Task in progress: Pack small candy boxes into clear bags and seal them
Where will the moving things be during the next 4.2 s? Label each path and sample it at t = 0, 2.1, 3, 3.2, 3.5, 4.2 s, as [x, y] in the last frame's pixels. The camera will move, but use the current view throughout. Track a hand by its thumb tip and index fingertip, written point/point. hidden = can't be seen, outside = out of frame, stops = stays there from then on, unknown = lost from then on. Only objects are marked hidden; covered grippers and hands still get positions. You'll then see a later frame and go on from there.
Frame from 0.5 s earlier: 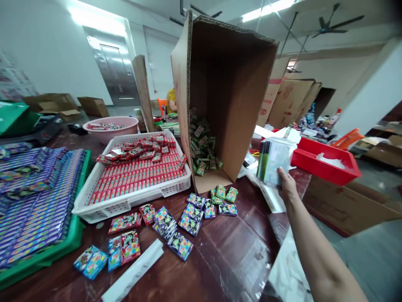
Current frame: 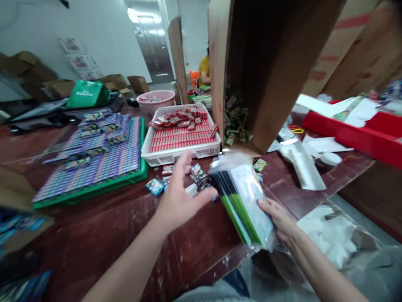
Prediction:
stack of clear bags with green printed labels: [242, 204] outside [119, 260] [116, 274] [145, 273] [135, 274]
right hand: [258, 200]/[253, 200] [126, 260]/[113, 266] [102, 241]/[110, 242] [97, 216]/[109, 220] [109, 158]/[120, 164] [134, 228]/[137, 233]

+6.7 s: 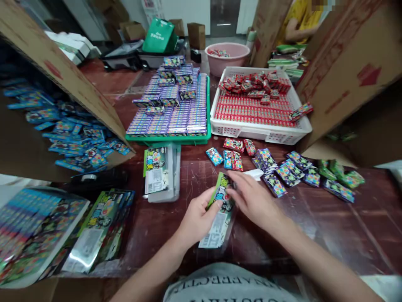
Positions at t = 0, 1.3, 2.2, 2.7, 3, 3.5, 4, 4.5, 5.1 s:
clear bag with green printed label: [219, 211] [210, 192] stops
small blue candy box: [214, 156] [214, 156] [261, 211] [266, 211] [259, 212] [270, 208] stops
small purple candy box: [274, 185] [274, 185] [284, 209] [278, 212] [273, 212] stops
small red candy box: [234, 144] [234, 144] [234, 144] [234, 144] [234, 144] [234, 144] [237, 141] [309, 214] [300, 216]
small green candy box: hidden hidden hidden hidden hidden hidden hidden [331, 211] [335, 221]
left hand: [221, 201]/[224, 187] [210, 171]/[208, 155] [261, 227]/[269, 193] [266, 226]/[274, 194] [255, 220]/[265, 194] [274, 234]/[272, 192] [236, 142]/[241, 131] [317, 211]/[318, 198] [304, 224]/[314, 198]
right hand: [227, 190]/[224, 178] [271, 171]/[263, 144] [291, 225]/[287, 194] [281, 236]/[280, 191] [333, 158]/[350, 145] [327, 130]/[326, 128] [315, 133]/[323, 130] [316, 218]/[320, 199] [323, 234]/[322, 202]

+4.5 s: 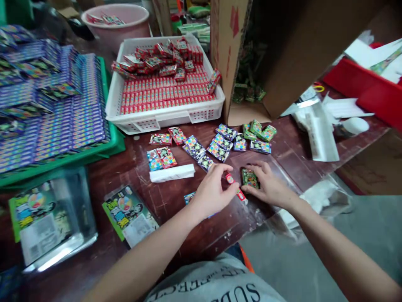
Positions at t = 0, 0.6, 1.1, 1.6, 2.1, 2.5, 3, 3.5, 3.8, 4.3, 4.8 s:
clear bag with green printed label: [131, 216] [131, 216] [131, 216] [133, 240] [142, 245] [154, 234] [153, 233] [153, 234] [157, 235] [155, 228] [166, 226]
small blue candy box: [190, 199] [190, 199] [190, 199] [190, 199] [189, 208] [182, 226] [183, 223] [180, 228] hidden hidden hidden
small purple candy box: [207, 202] [207, 202] [207, 202] [211, 206] [207, 206] [199, 222] [200, 220] [194, 221] [193, 222] [193, 213] hidden
small red candy box: [236, 188] [235, 190] [224, 189] stops
small green candy box: [249, 178] [252, 185] [242, 193] [234, 195] stops
left hand: [235, 186]/[234, 173] [235, 198]/[236, 171] [158, 234]/[183, 204] [144, 267]/[166, 225] [150, 264]/[157, 219] [167, 252]/[162, 211] [169, 244]/[161, 209] [171, 250]/[165, 210] [171, 250]/[170, 210] [171, 238]/[164, 205] [181, 236]/[174, 203]
right hand: [243, 187]/[245, 167] [251, 198]/[245, 171] [240, 216]/[233, 177] [212, 234]/[196, 195] [199, 219]/[192, 191] [193, 241]/[182, 211] [194, 237]/[184, 213] [204, 233]/[189, 210] [203, 230]/[187, 211] [199, 225]/[192, 203] [207, 237]/[199, 201]

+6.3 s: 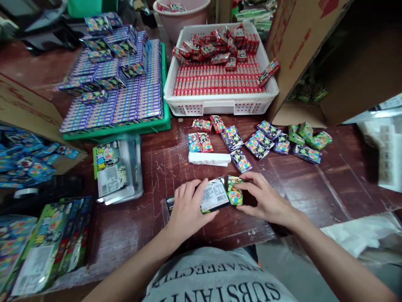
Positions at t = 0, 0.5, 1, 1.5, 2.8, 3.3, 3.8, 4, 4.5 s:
clear bag with green printed label: [199, 199] [192, 202] [189, 212] [189, 209] [193, 216] [194, 211] [192, 214] stops
left hand: [213, 209]/[208, 181] [214, 206]/[204, 180] [212, 185]/[214, 172] [200, 222]/[199, 184] [177, 188]/[181, 187] [181, 183]/[180, 170] [183, 187]/[185, 188] [185, 184]/[186, 186] [186, 193]/[189, 188]
right hand: [241, 205]/[235, 188] [241, 202]/[230, 188] [238, 205]/[226, 190] [237, 200]/[227, 178] [208, 191]/[206, 182] [206, 184]/[199, 179] [201, 190]/[199, 188] [197, 184]/[200, 184] [205, 188]/[200, 187]

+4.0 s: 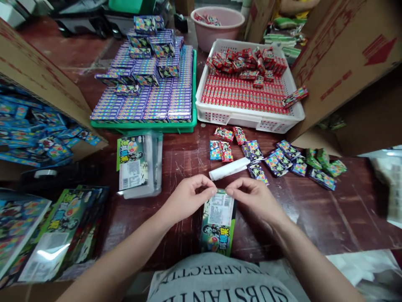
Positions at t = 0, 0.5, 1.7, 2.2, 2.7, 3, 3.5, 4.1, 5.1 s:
clear bag with green printed label: [218, 221] [220, 222] [217, 211] [217, 211] [221, 219] [221, 224] [212, 198] [232, 209] [226, 235]
white paper strip of stickers: [229, 169] [229, 169] [219, 168] [207, 165] [214, 166] stops
left hand: [217, 190]/[216, 192] [218, 200]/[218, 194] [209, 160]/[208, 159] [212, 180]/[216, 172] [217, 190]/[217, 175] [218, 194]/[219, 177] [197, 185]/[193, 165] [223, 228]/[217, 207] [222, 202]/[220, 200]
right hand: [229, 192]/[228, 193] [236, 198]/[231, 196] [230, 150]/[227, 146] [233, 165]/[233, 148] [235, 186]/[235, 162] [231, 191]/[237, 162] [250, 197]/[271, 171] [247, 202]/[278, 177] [237, 202]/[250, 170]

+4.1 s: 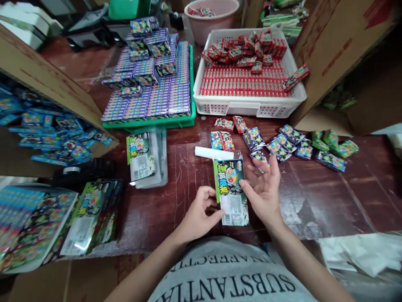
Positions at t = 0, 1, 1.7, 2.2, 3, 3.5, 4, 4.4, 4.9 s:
clear bag with green printed label: [231, 192] [224, 213] [226, 220] [192, 225] [76, 207] stops
clear bag with green printed label: hidden hidden hidden hidden [157, 202] [208, 204] [218, 201] [219, 199] [215, 199]
left hand: [224, 210]/[218, 191] [220, 185]/[219, 184] [223, 194]/[222, 190] [209, 227]/[185, 187] [146, 186]/[158, 179] [213, 199]/[222, 184] [225, 198]/[224, 193] [216, 187]/[212, 177] [215, 142]/[219, 128]
right hand: [244, 184]/[274, 158] [234, 184]/[247, 154] [232, 195]/[234, 192] [196, 189]/[197, 183] [171, 245]/[153, 229] [217, 185]/[222, 171] [241, 194]/[234, 186] [226, 188]/[223, 189] [230, 150]/[221, 124]

